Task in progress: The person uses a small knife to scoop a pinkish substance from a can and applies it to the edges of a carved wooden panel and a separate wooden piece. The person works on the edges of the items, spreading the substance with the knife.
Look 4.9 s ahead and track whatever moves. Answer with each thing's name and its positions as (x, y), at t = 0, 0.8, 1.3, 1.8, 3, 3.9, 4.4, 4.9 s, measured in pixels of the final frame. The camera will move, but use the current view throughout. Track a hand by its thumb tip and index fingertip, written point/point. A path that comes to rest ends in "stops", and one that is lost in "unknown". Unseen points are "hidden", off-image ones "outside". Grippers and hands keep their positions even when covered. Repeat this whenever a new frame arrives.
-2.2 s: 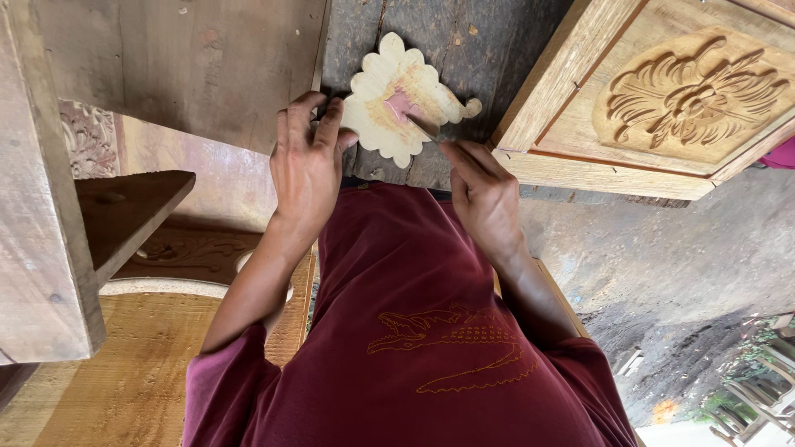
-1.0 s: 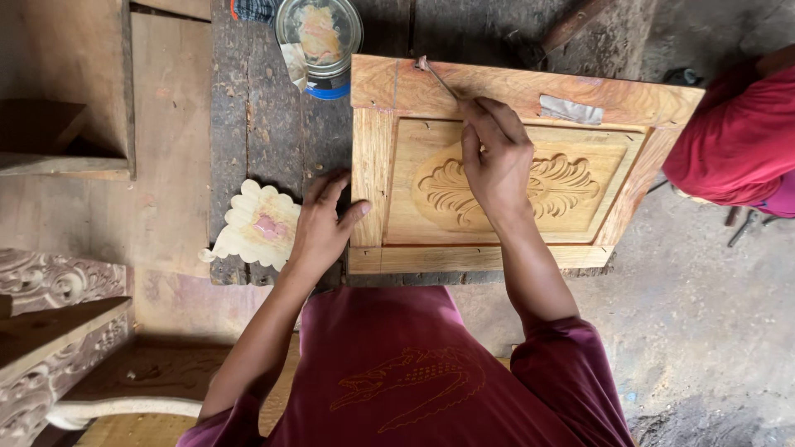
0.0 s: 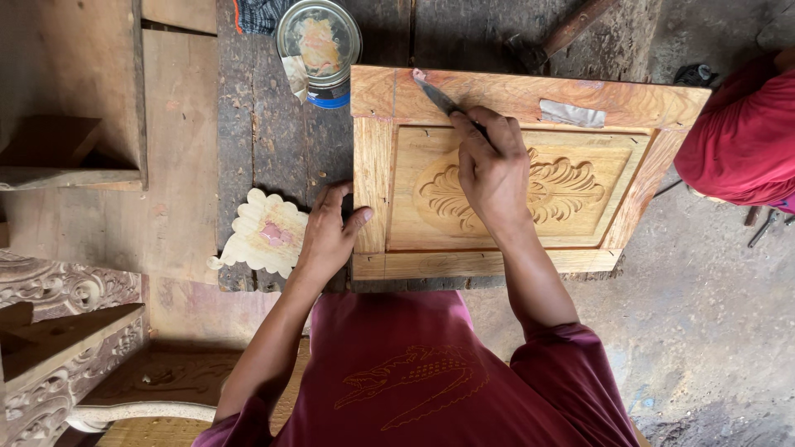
small knife with dark handle: (452, 108) (454, 104) (477, 95) (468, 101) (445, 110) (322, 251) (300, 246) (299, 250)
left hand: (369, 209)/(350, 185) (370, 209)/(351, 186) (368, 209)/(350, 187) (368, 209)/(352, 187) (369, 211)/(352, 185) (246, 274)/(221, 265) (254, 278)/(228, 273) (256, 278)/(230, 274)
right hand: (472, 137)/(456, 111) (478, 132)/(462, 110) (491, 123)/(473, 105) (481, 132)/(465, 109) (467, 133)/(449, 111) (340, 268)/(320, 252) (326, 270)/(312, 255) (323, 272)/(308, 257)

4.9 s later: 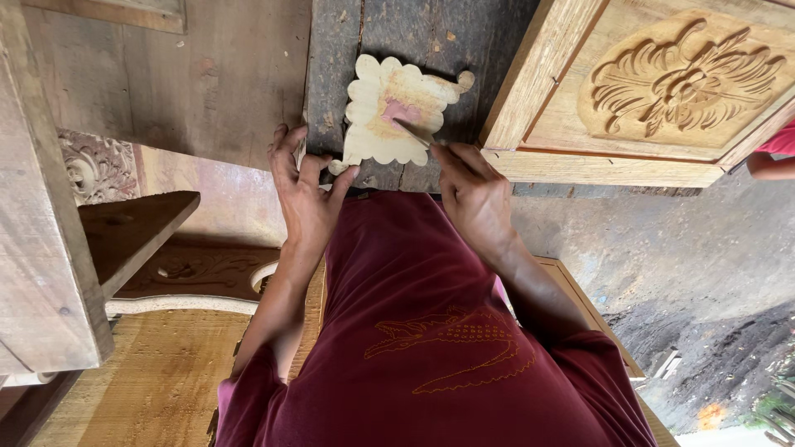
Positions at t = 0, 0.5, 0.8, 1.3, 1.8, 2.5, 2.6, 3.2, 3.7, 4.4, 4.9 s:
small knife with dark handle: (425, 138) (436, 163) (676, 148) outside outside outside outside outside outside outside outside
carved wooden door panel: (683, 81) (683, 81) (683, 81) (684, 80) (750, 94) outside outside outside outside outside outside
left hand: (357, 170)/(328, 161) (356, 168)/(331, 159) (327, 159)/(304, 137) (542, 31)/(522, 2) (611, 61)/(626, 16) (647, 135)/(642, 97) (649, 138)/(642, 100) (661, 122)/(649, 81) (660, 123)/(650, 82) (661, 129)/(649, 88) (650, 121)/(643, 83)
right hand: (453, 167)/(438, 147) (465, 175)/(455, 156) (664, 166)/(657, 161) outside outside outside outside outside outside outside outside

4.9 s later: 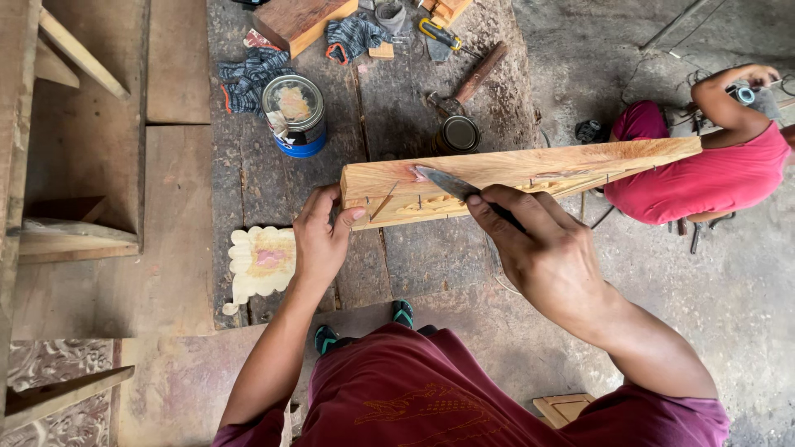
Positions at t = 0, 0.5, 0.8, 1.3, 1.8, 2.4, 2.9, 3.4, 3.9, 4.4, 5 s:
small knife with dark handle: (465, 191) (477, 186) (465, 198) (468, 208) (441, 207) (464, 199) (459, 181) (466, 184) (439, 183) (429, 171) (457, 169)
carved wooden door panel: (509, 184) (512, 186) (510, 185) (509, 184) (506, 186) (510, 180) (511, 181) (509, 178) (506, 175) (504, 171) (497, 169)
left hand: (361, 205)/(347, 190) (362, 205)/(345, 190) (362, 205)/(345, 189) (362, 203)/(345, 187) (363, 205)/(347, 189) (362, 200)/(347, 182) (363, 200)/(347, 180) (361, 195)/(346, 176) (361, 190)/(346, 173) (359, 188)/(344, 169) (360, 181)/(344, 163)
right hand: (501, 223)/(474, 199) (499, 215)/(476, 194) (506, 236)/(472, 205) (493, 244)/(480, 219) (470, 260)/(447, 213) (475, 219)/(473, 202) (469, 195)/(468, 183) (475, 195)/(473, 183) (439, 197)/(443, 184) (431, 187)/(435, 173) (465, 183)/(460, 170)

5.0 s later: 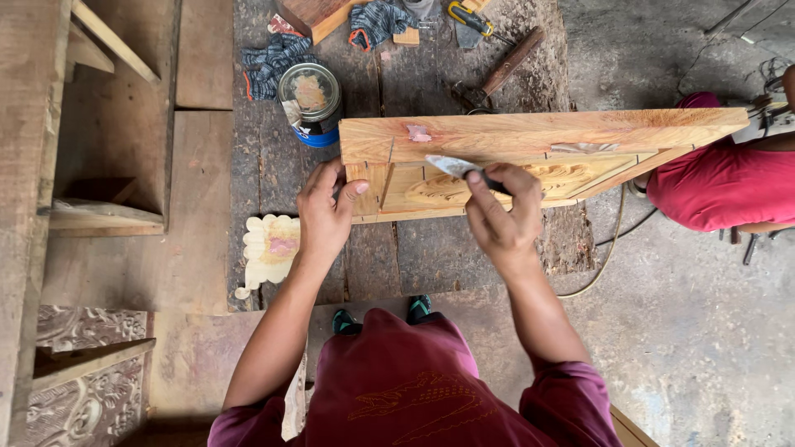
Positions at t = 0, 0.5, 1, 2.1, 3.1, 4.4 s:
small knife with dark handle: (466, 170) (466, 153) (459, 147) (459, 139) (640, 179) (656, 201)
left hand: (365, 179)/(351, 159) (366, 178)/(349, 159) (364, 173)/(350, 156) (364, 169)/(351, 149) (367, 146)/(359, 136) (247, 241)/(245, 225)
right hand: (475, 185)/(468, 172) (476, 173)/(469, 156) (468, 168)/(463, 153) (465, 160)/(463, 142) (608, 191)/(615, 198) (614, 206)/(619, 201)

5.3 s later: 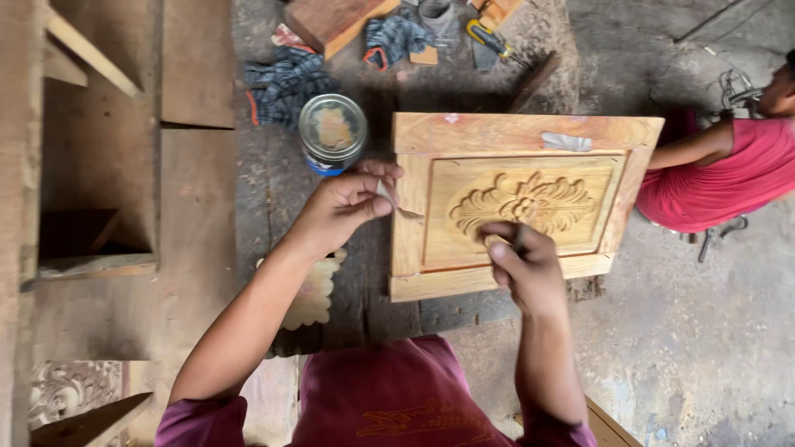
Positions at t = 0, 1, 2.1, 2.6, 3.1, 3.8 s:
small knife with dark handle: (499, 241) (520, 173) (481, 87) (476, 88) (479, 99) (503, 120)
strip of masking tape: (391, 201) (477, 173) (455, 111) (449, 116) (448, 107) (442, 116)
left hand: (388, 206)/(393, 201) (474, 201)/(466, 196) (444, 129)/(413, 93) (443, 131)/(418, 114) (443, 131)/(417, 118) (442, 136)/(420, 128)
right hand: (495, 242)/(487, 229) (489, 187)/(485, 166) (456, 107)/(459, 104) (454, 109)/(458, 102) (452, 123)/(484, 64) (482, 139)/(505, 80)

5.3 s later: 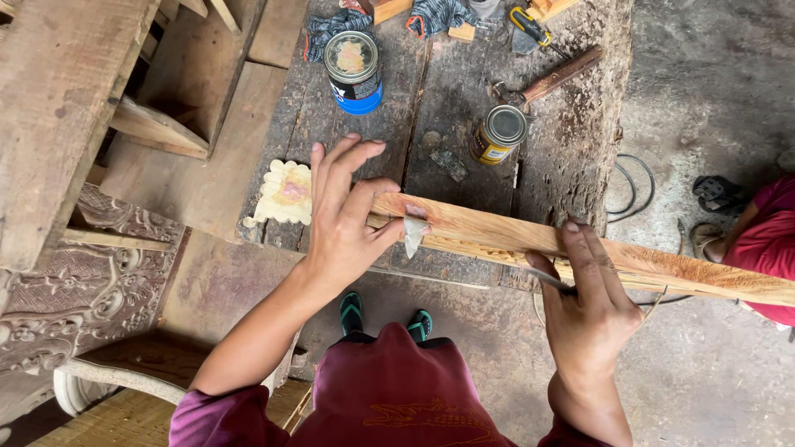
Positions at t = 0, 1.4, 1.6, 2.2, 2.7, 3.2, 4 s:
small knife with dark handle: (553, 281) (446, 207) (437, 202) (456, 205) (454, 258) (420, 239) (424, 270)
carved wooden door panel: (571, 255) (533, 270) (533, 271) (530, 272) (534, 260) (542, 252) (534, 245)
strip of masking tape: (414, 233) (412, 232) (410, 231) (414, 233) (416, 233) (414, 218) (417, 205)
left hand: (412, 225)/(390, 191) (419, 263)/(384, 219) (418, 263)/(383, 222) (412, 265)/(412, 238) (408, 256)/(406, 226) (398, 243)/(402, 205) (405, 229)/(403, 198)
right hand: (532, 254)/(571, 227) (407, 223)/(429, 208) (404, 221)/(420, 202) (428, 216)/(429, 197) (449, 271)/(437, 199) (420, 247)/(417, 167) (422, 268)/(422, 201)

